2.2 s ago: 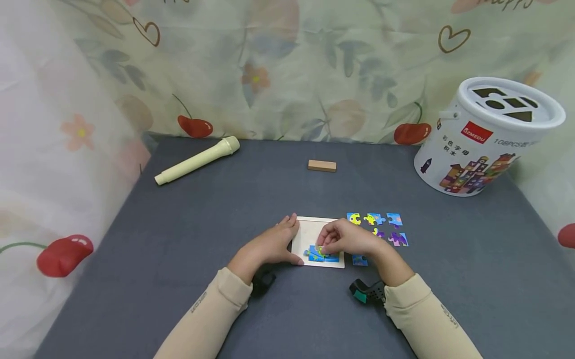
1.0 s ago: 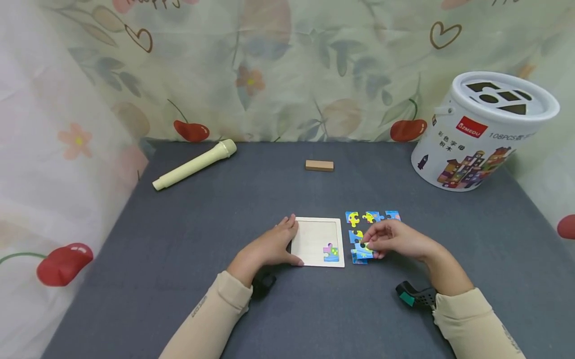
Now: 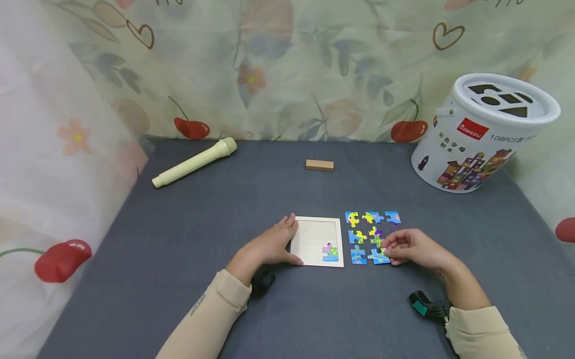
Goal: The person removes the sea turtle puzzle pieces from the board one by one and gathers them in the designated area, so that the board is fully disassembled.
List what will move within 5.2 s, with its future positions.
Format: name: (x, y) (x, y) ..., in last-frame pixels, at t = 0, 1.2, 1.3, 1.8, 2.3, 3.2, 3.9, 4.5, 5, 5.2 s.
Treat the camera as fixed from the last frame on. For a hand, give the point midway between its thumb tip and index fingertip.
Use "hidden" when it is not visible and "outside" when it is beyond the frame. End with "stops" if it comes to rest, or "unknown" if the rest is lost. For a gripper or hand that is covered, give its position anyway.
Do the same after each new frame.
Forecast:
right hand: (380, 248) (380, 250) (380, 250) (380, 250) (380, 250) (369, 236) (332, 239) (326, 245) stops

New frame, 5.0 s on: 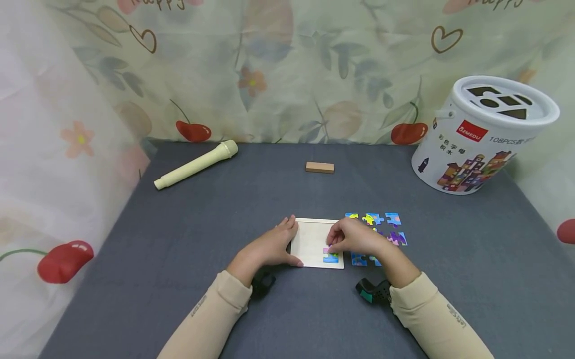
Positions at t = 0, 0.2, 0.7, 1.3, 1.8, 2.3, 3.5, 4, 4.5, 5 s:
pink and blue corner puzzle piece: (331, 255) (331, 255) (331, 256) (331, 254) (336, 249) (366, 249) (405, 258) stops
right hand: (327, 246) (327, 247) (328, 246) (324, 248) (331, 243) (359, 241) (402, 250) stops

